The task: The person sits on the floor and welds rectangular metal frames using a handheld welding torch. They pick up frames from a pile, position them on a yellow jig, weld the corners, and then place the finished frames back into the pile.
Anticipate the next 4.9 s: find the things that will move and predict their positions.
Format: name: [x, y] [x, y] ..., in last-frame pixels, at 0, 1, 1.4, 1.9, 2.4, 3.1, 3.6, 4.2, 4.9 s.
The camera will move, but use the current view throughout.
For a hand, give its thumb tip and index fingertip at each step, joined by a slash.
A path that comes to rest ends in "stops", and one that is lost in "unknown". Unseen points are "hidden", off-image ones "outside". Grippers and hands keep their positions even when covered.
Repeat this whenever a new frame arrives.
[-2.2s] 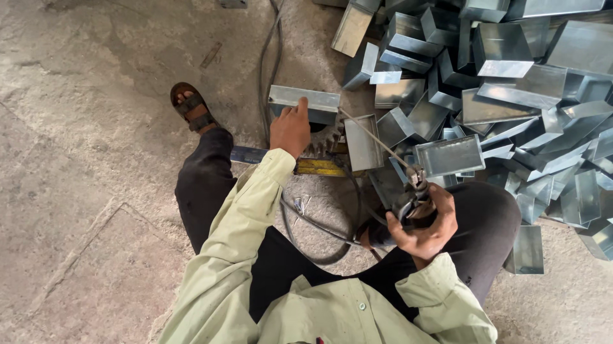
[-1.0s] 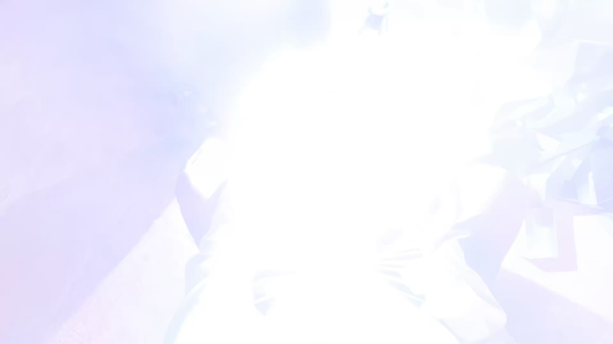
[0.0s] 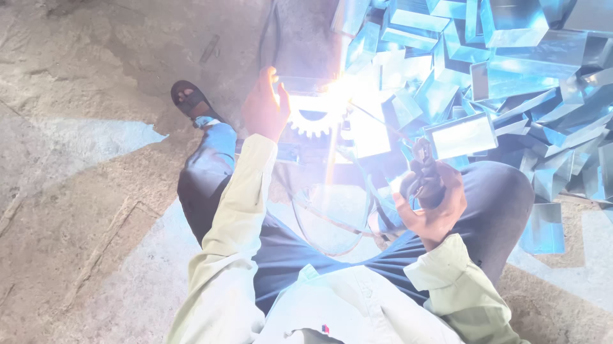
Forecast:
welding electrode holder with rod: [425, 174] [439, 175] [449, 151] [435, 109] [420, 124] [421, 129] [414, 127] [423, 124] [429, 124]
rectangular sheet-metal box: [306, 94] [305, 88] [303, 97] [296, 78] [305, 81] [299, 80] [299, 80] [299, 80] [294, 57]
left hand: [280, 86]/[272, 70] [297, 89]/[289, 98] [297, 83]/[301, 87] [295, 81]/[302, 64] [306, 68]/[313, 58] [261, 53]/[258, 42] [262, 58]/[260, 46] [259, 50]/[254, 34] [297, 54]/[289, 52]
right hand: [400, 193]/[440, 164] [408, 192]/[458, 167] [417, 169]/[469, 141] [408, 135]/[453, 100] [400, 147]/[435, 112] [398, 147]/[436, 112] [395, 149]/[429, 113] [397, 144]/[432, 112] [409, 146]/[449, 111]

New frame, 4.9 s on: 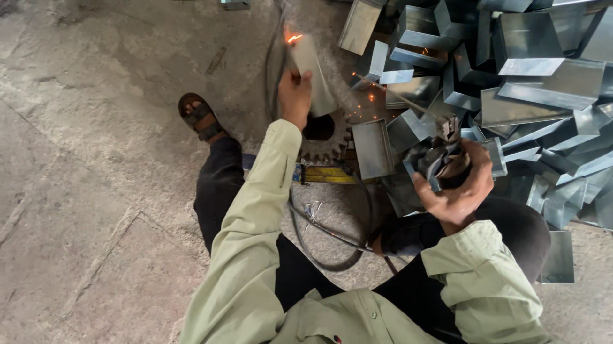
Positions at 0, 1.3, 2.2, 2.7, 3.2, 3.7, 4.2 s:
welding electrode holder with rod: [445, 153] [427, 163] [433, 164] [429, 163] [426, 162] [438, 163] [485, 157]
rectangular sheet-metal box: [310, 76] [312, 84] [313, 88] [312, 86] [312, 82] [312, 86] [256, 57]
left hand: [313, 73]/[305, 71] [305, 81]/[311, 87] [305, 86]/[310, 90] [305, 83]/[311, 88] [304, 79]/[309, 84] [303, 83]/[307, 89] [245, 43]/[247, 49]
right hand: [423, 173]/[466, 142] [411, 184]/[446, 152] [412, 182]/[453, 150] [412, 182]/[447, 153] [406, 183]/[443, 151] [417, 183]/[459, 152] [453, 177]/[509, 150]

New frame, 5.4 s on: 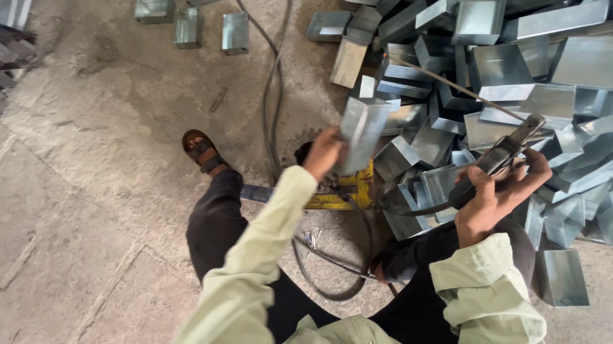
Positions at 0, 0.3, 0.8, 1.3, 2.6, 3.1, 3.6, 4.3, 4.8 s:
welding electrode holder with rod: [496, 161] [463, 162] [407, 172] [402, 170] [399, 171] [443, 157] [373, 190] [386, 183] [387, 182]
rectangular sheet-metal box: [360, 135] [294, 149] [296, 138] stops
left hand: [344, 145]/[347, 135] [308, 154]/[305, 129] [306, 148]/[304, 121] [278, 100]/[269, 88] [262, 94]/[263, 91] [297, 129]/[289, 108] [278, 113]/[277, 100] [271, 102]/[269, 93] [270, 102]/[268, 92]
right hand: [475, 172]/[522, 155] [439, 180]/[485, 157] [391, 190]/[420, 157] [388, 191]/[415, 158] [389, 191]/[414, 158] [429, 167]/[459, 142] [378, 205]/[371, 199] [380, 199]/[393, 173] [381, 199]/[394, 173]

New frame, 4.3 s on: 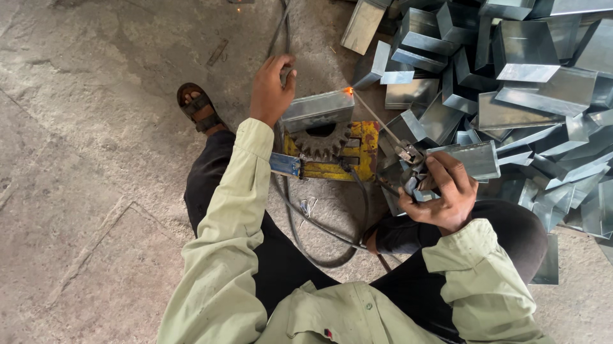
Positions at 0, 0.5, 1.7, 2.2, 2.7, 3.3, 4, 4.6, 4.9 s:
welding electrode holder with rod: [418, 170] [418, 168] [430, 158] [430, 158] [433, 160] [446, 157] [427, 165] stops
rectangular sheet-metal box: [317, 111] [317, 111] [317, 111] [317, 111] [317, 111] [317, 108] [315, 92] stops
left hand: [295, 71]/[294, 60] [295, 71]/[294, 59] [287, 68]/[285, 55] [289, 67]/[286, 55] [284, 65]/[280, 53] [328, 115]/[313, 81] [309, 89]/[314, 91] stops
right hand: [407, 186]/[430, 160] [407, 186]/[431, 160] [411, 177]/[443, 159] [412, 178]/[448, 147] [413, 177]/[451, 148] [423, 177]/[466, 148] [410, 183]/[444, 154] [408, 186]/[433, 159] [411, 185]/[443, 154]

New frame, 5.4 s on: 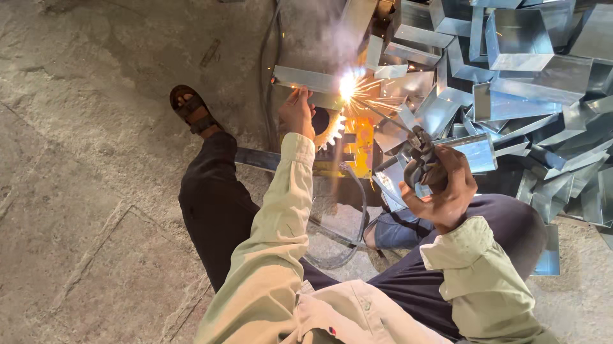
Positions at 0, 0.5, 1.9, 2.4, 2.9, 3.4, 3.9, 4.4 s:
welding electrode holder with rod: [423, 160] [447, 155] [425, 158] [423, 159] [439, 158] [440, 153] [452, 162] [527, 146]
rectangular sheet-metal box: [309, 87] [305, 100] [313, 112] [313, 112] [313, 112] [311, 82] [317, 69] [317, 69]
left hand: [303, 88]/[304, 89] [301, 86]/[303, 93] [267, 85]/[273, 72] [264, 82]/[269, 72] [296, 81]/[288, 63] [310, 83]/[301, 80] [308, 95]/[312, 96] [309, 53]/[309, 52]
right hand: [408, 180]/[440, 148] [423, 175]/[467, 144] [406, 179]/[429, 159] [404, 176]/[438, 146] [418, 176]/[460, 146] [418, 174]/[460, 143] [427, 178]/[472, 147] [495, 159]/[552, 147]

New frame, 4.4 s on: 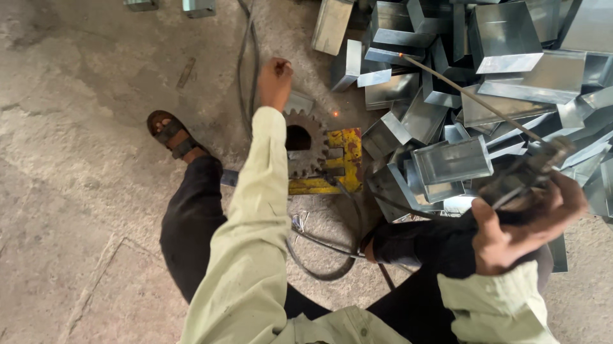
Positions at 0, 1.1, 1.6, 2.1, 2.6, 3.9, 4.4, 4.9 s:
welding electrode holder with rod: [525, 177] [509, 151] [444, 197] [431, 227] [424, 227] [418, 226] [420, 225] [457, 211]
rectangular sheet-metal box: [292, 98] [298, 47] [288, 164] [287, 161] [288, 161] [291, 156] [294, 159] [292, 142]
left hand: [289, 67]/[289, 65] [288, 69]/[288, 69] [293, 143]/[294, 141] [290, 134]/[291, 131] [287, 145]/[287, 122] [286, 139]/[286, 115] [279, 131]/[267, 113] [296, 119]/[300, 122]
right hand: [490, 193]/[554, 177] [479, 171]/[527, 151] [416, 218]/[472, 192] [404, 244]/[452, 217] [406, 243]/[445, 218] [399, 241]/[438, 218] [399, 242]/[436, 218] [424, 233]/[474, 209]

